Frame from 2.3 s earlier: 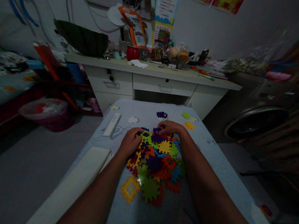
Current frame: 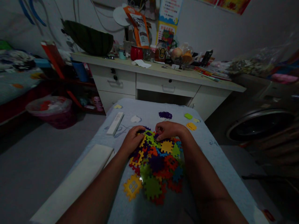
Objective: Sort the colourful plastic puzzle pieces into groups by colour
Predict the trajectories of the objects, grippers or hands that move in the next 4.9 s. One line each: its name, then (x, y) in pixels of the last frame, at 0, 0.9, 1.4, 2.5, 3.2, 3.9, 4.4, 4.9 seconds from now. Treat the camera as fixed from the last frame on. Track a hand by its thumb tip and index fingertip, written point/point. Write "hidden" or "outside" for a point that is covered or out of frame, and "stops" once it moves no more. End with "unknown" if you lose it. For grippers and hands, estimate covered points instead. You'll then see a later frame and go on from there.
purple puzzle piece: (158, 135) (164, 129) (171, 118) (164, 115) (168, 115) (168, 115) hidden hidden
purple puzzle piece: hidden hidden (171, 134) (171, 134) (172, 132) (172, 122) (170, 116) (169, 116)
right hand: (159, 141)/(157, 134) (168, 132)/(164, 131) (174, 118)/(174, 116) (168, 118)/(167, 115) (172, 134)/(170, 132) (175, 122)/(176, 121) (174, 119)/(174, 115) (169, 123)/(168, 117)

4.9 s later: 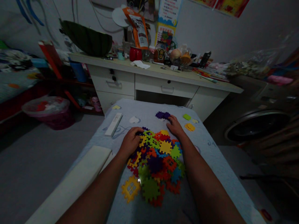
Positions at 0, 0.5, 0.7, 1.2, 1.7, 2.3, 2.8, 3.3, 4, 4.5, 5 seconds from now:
small yellow puzzle piece: (164, 133) (164, 133) (164, 133) (166, 132) (193, 122) (194, 127) (193, 129) (193, 130) stops
solid yellow square puzzle piece: (165, 147) (165, 147) (165, 147) (165, 147) (165, 147) (165, 147) (165, 147) (165, 147) (165, 145) (169, 131) (196, 122)
right hand: (167, 124)/(166, 118) (168, 129)/(166, 127) (169, 134)/(165, 132) (170, 133)/(169, 131) (196, 121)/(196, 121) (198, 127)/(196, 127) (199, 128)/(197, 126) (170, 136)/(169, 135) (162, 141)/(164, 139) (167, 126)/(170, 126) (199, 122)/(200, 120)

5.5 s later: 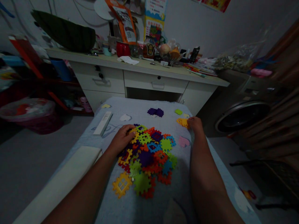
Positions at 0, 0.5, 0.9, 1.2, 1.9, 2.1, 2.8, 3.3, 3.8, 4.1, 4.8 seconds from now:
purple puzzle piece: (156, 136) (156, 136) (155, 133) (153, 134) (158, 113) stops
right hand: (188, 122)/(188, 121) (179, 118)/(179, 118) (154, 141)/(154, 134) (153, 144)/(151, 135) (156, 117)/(157, 112) (155, 115)/(156, 110) (157, 120)/(156, 120) (157, 135)/(153, 132) (158, 128)/(157, 127) (156, 132)/(154, 130) (172, 142)/(168, 135)

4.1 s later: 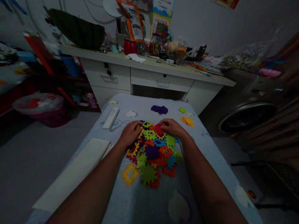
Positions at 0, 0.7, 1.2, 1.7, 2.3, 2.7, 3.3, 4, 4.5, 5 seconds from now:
light blue puzzle piece: hidden (175, 135) (178, 136) (195, 132) (196, 133) (193, 133) stops
orange frame puzzle piece: hidden (173, 134) (173, 134) (173, 134) (173, 134) (173, 134) (174, 134) (176, 130) (197, 143) (199, 149)
right hand: (161, 128)/(159, 127) (176, 139)/(172, 132) (178, 138)/(176, 134) (198, 130)/(197, 128) (193, 132)/(195, 129) (190, 135)/(194, 127) (175, 139)/(174, 132) (175, 134)/(176, 127) (199, 146)/(197, 138) (196, 153)/(195, 145)

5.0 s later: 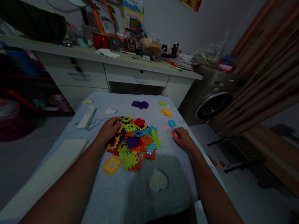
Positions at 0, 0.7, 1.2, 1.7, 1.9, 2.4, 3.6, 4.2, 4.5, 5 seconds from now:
red puzzle piece: (139, 122) (139, 122) (139, 122) (139, 122) (139, 122) (139, 122) (137, 121) (138, 121) (139, 120) (148, 117)
lime green puzzle piece: (155, 134) (155, 134) (153, 131) (156, 123) (157, 116) (160, 103) stops
right hand: (173, 137)/(172, 131) (158, 139)/(155, 130) (152, 137)/(152, 130) (155, 128)/(155, 122) (156, 121)/(158, 114) (161, 106)/(161, 104) (142, 123)/(139, 119) (141, 128)/(139, 120) (141, 123)/(139, 118) (150, 117)/(147, 118)

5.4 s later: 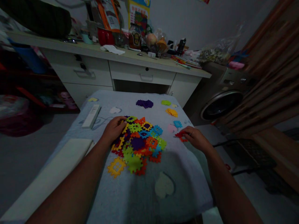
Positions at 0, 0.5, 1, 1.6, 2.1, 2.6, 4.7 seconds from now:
red puzzle piece: (180, 134) (187, 152) (189, 152) (192, 152) stops
light blue puzzle piece: (157, 131) (157, 131) (157, 131) (158, 129) (159, 129) (159, 129) (162, 126)
right hand: (184, 135)/(177, 135) (187, 158)/(185, 148) (189, 158)/(186, 150) (157, 130)/(156, 126) (155, 129)/(155, 128) (155, 130)/(155, 128) (159, 128)/(159, 122)

